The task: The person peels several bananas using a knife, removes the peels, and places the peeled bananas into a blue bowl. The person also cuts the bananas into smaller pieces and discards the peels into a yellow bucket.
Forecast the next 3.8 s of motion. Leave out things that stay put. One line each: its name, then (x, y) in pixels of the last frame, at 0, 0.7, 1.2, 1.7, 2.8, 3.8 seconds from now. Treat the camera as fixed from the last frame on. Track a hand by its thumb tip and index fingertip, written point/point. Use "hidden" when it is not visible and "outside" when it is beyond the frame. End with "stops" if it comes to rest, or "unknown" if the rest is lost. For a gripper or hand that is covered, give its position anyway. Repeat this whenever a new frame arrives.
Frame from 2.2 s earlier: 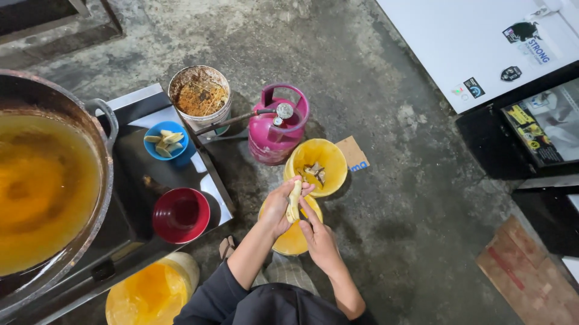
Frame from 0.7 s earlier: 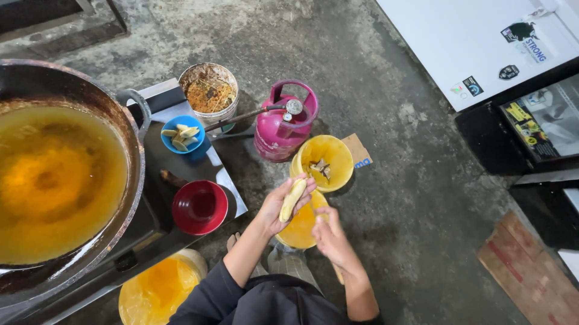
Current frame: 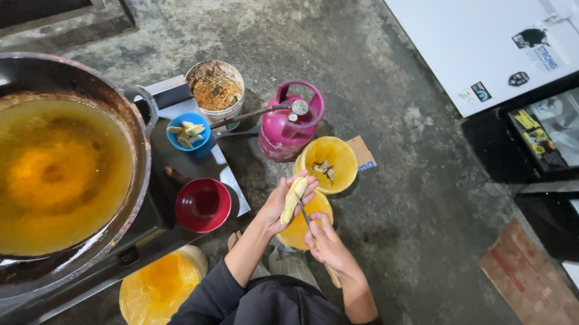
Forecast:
knife with wooden handle: (314, 237) (316, 217) (310, 211) (310, 219) (309, 219) (287, 206)
peeled banana: (293, 200) (177, 134) (176, 124) (171, 126) hidden hidden
peeled banana: hidden hidden hidden hidden (176, 126) (269, 162)
left hand: (285, 177)/(307, 173) (187, 130)/(174, 128) (173, 121)/(169, 116) (168, 117)/(162, 118) (159, 119)/(154, 117) (262, 143)/(264, 143)
right hand: (313, 221)/(307, 222) (323, 218)/(309, 219) (316, 213)/(304, 221) (315, 218)/(307, 226) (313, 224)/(307, 226) (285, 196)/(283, 178)

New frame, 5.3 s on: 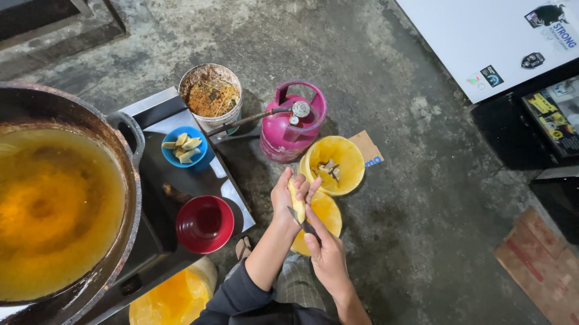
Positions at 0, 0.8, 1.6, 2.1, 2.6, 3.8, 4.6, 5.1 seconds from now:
knife with wooden handle: (307, 227) (313, 228) (318, 223) (309, 205) (297, 223) (273, 213) (221, 190) (228, 165)
peeled banana: (297, 200) (298, 217) (294, 211) (287, 216) (276, 210) (255, 199) (222, 188) (196, 149)
left hand: (290, 167)/(296, 185) (298, 180)/(306, 188) (275, 183)/(306, 179) (301, 207)/(304, 186) (252, 181)/(297, 184) (222, 180)/(267, 170) (194, 175)/(222, 156) (182, 145)/(181, 140)
right hand: (307, 234)/(307, 209) (307, 227)/(308, 200) (305, 219)/(304, 194) (310, 218)/(308, 190) (301, 225)/(301, 203) (268, 210)/(274, 182) (222, 197)/(224, 161) (235, 168)/(239, 147)

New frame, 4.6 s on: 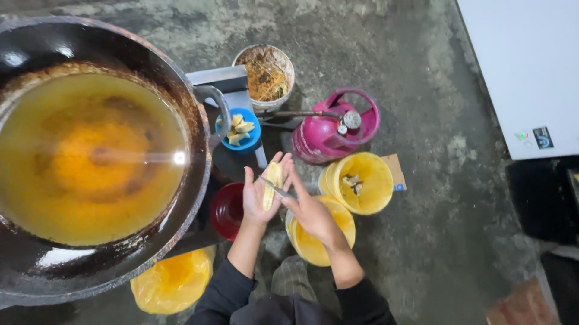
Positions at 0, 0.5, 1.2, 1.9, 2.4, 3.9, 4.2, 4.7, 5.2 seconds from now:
knife with wooden handle: (282, 192) (285, 164) (306, 178) (331, 207) (346, 228) (404, 269) (408, 269) (394, 277) (465, 264)
peeled banana: (271, 185) (242, 131) (238, 121) hidden hidden hidden hidden hidden hidden
dark-skinned ripe banana: hidden hidden hidden hidden (228, 152) (399, 253) (400, 259) (395, 274) (391, 291)
left hand: (249, 164)/(280, 153) (231, 123)/(230, 119) (222, 109)/(226, 106) (219, 166)/(214, 176) (233, 152)/(222, 145) (392, 249)/(369, 232) (398, 256)/(379, 233) (397, 248)/(391, 254) (384, 285)/(395, 277)
right hand: (283, 201)/(291, 163) (292, 170)/(299, 149) (313, 187)/(318, 175) (334, 202)/(332, 193) (348, 217)/(345, 206) (418, 262)/(412, 244) (417, 265)/(410, 250) (397, 282)/(396, 271) (474, 260)/(468, 253)

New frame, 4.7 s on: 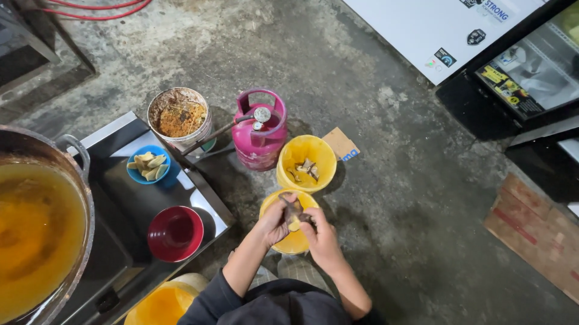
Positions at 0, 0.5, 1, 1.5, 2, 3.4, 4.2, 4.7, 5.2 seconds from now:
knife with wooden handle: (302, 217) (358, 180) (351, 152) (338, 155) (320, 170) (379, 182) (348, 142) (341, 175) (326, 181)
dark-skinned ripe banana: (292, 212) (294, 229) (301, 204) (302, 179) (308, 180) (266, 166) (302, 174) (302, 169) (304, 166)
strip of banana peel: hidden (338, 184) (342, 149) hidden hidden hidden hidden hidden hidden
strip of banana peel: hidden hidden hidden hidden hidden (359, 174) (339, 140) hidden hidden
left hand: (297, 193)/(296, 201) (291, 227)/(309, 218) (301, 200)/(309, 189) (309, 180)/(301, 165) (317, 191)/(311, 172) (250, 159)/(265, 151) (302, 172)/(300, 165) (303, 168)/(296, 166) (305, 163)/(297, 163)
right hand: (303, 219)/(304, 212) (362, 173)/(358, 170) (352, 141)/(349, 149) (332, 143)/(328, 148) (323, 174)/(314, 162) (387, 168)/(370, 174) (349, 126)/(346, 131) (322, 171)/(324, 167) (328, 185)/(321, 167)

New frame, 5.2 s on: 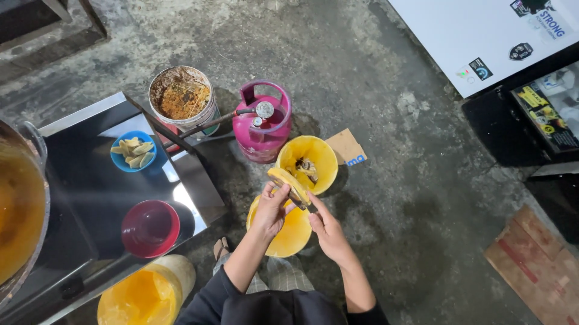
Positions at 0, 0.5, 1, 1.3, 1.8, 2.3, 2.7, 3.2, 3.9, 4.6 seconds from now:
knife with wooden handle: (310, 208) (321, 198) (352, 171) (348, 161) (348, 191) (309, 219) (324, 208) (353, 168) (340, 166) (304, 209)
dark-skinned ripe banana: (289, 187) (293, 194) (300, 204) (296, 201) (296, 191) (301, 190) (301, 201) (290, 220) (289, 193) (293, 191)
left hand: (290, 184)/(283, 181) (296, 193)/(289, 186) (300, 197)/(305, 193) (299, 192)/(303, 189) (287, 178)/(304, 184) (293, 178)/(308, 187) (295, 185)/(308, 194) (293, 206)/(299, 202) (288, 181)/(296, 188) (292, 180)/(303, 187)
right hand: (311, 213)/(308, 190) (326, 208)/(320, 190) (353, 175)/(354, 161) (348, 160)/(346, 151) (345, 169)/(337, 159) (314, 227)/(309, 204) (329, 216)/(323, 196) (358, 177)/(356, 164) (338, 162)/(330, 162) (310, 216)/(303, 199)

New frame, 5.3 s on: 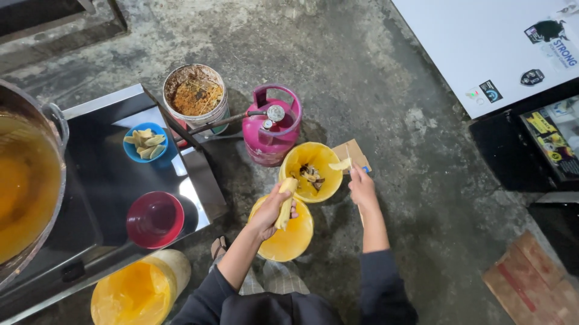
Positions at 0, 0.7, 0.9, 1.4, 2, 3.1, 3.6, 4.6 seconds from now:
knife with wooden handle: (353, 172) (288, 234) (284, 236) (279, 245) (278, 249) (288, 235) (282, 242) (270, 257)
dark-skinned ripe banana: (286, 203) (284, 197) (283, 202) (278, 208) (271, 219) (276, 233) (272, 218) (270, 220)
left hand: (290, 190)/(290, 182) (279, 176)/(285, 168) (278, 177)/(286, 175) (271, 185)/(282, 181) (266, 193)/(278, 190) (271, 207)/(288, 209) (270, 195)/(276, 191) (261, 194)/(270, 192)
right hand: (353, 169)/(354, 163) (291, 240)/(292, 217) (286, 245)/(290, 220) (280, 253)/(285, 228) (275, 254)/(283, 227) (287, 236)/(285, 212) (295, 251)/(299, 222) (266, 260)/(276, 228)

